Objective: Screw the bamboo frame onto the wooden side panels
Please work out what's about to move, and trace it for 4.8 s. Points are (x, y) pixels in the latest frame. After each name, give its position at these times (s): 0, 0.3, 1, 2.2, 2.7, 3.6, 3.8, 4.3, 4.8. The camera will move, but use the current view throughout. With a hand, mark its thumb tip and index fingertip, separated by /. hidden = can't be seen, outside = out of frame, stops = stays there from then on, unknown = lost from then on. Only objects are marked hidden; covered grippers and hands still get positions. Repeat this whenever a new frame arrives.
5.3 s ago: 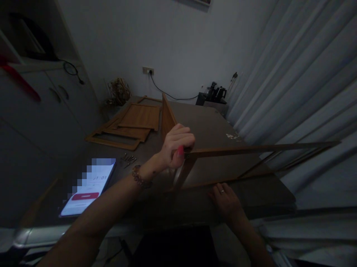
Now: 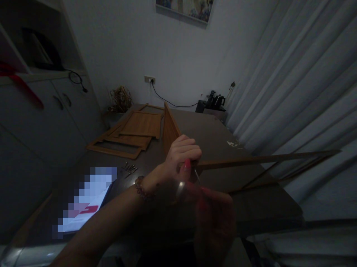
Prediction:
right hand: (196, 201)/(200, 195) (209, 201)/(199, 198) (208, 196)/(201, 179) (202, 203)/(203, 188) (223, 194)/(195, 200) (202, 193)/(207, 185) (204, 200)/(207, 192) (200, 199)/(198, 189) (203, 200)/(199, 188)

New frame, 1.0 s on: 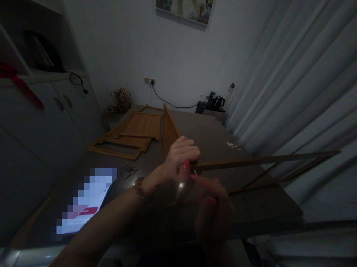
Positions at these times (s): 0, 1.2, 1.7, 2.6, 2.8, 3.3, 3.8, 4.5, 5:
metal hex key: (197, 175) (197, 177) (199, 180) (199, 183) (199, 184) (196, 177) (197, 181) (195, 178) (209, 189)
right hand: (207, 197)/(200, 180) (201, 204)/(202, 189) (222, 195)/(194, 201) (201, 194)/(206, 186) (203, 200)/(206, 192) (199, 200)/(197, 189) (202, 200)/(198, 189) (212, 184)/(193, 203) (208, 199)/(202, 192)

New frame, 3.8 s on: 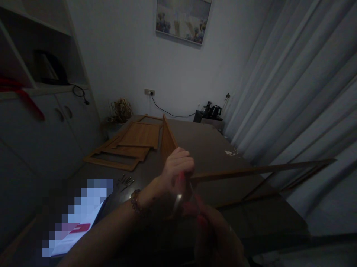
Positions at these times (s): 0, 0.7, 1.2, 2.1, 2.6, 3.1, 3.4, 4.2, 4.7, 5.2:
metal hex key: (193, 193) (191, 190) (205, 202) (194, 187) (192, 188) (198, 193) (200, 193) (197, 195) (195, 193) (194, 195)
right hand: (198, 214)/(194, 202) (207, 197)/(189, 217) (204, 213)/(198, 205) (199, 215)/(188, 203) (196, 213)/(177, 204) (213, 210)/(194, 211) (216, 219)/(196, 212) (211, 216)/(191, 212) (200, 213)/(185, 212) (197, 220)/(179, 220)

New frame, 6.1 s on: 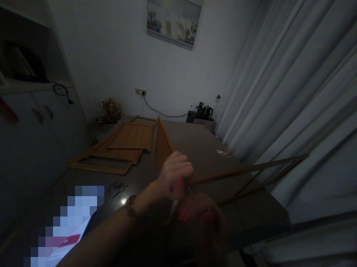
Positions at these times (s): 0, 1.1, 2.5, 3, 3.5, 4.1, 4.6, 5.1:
right hand: (209, 215)/(187, 222) (203, 222)/(188, 221) (195, 225)/(197, 207) (210, 219)/(190, 218) unknown

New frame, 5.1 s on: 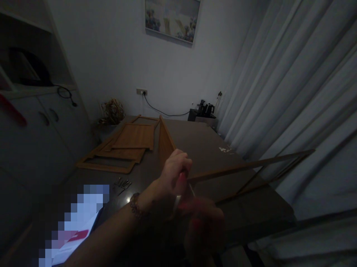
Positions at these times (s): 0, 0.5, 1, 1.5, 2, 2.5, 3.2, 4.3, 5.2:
right hand: (198, 220)/(194, 208) (215, 211)/(191, 216) (204, 218)/(187, 215) (198, 217)/(187, 210) (196, 212)/(186, 210) (204, 216)/(197, 207) (207, 215)/(184, 212) unknown

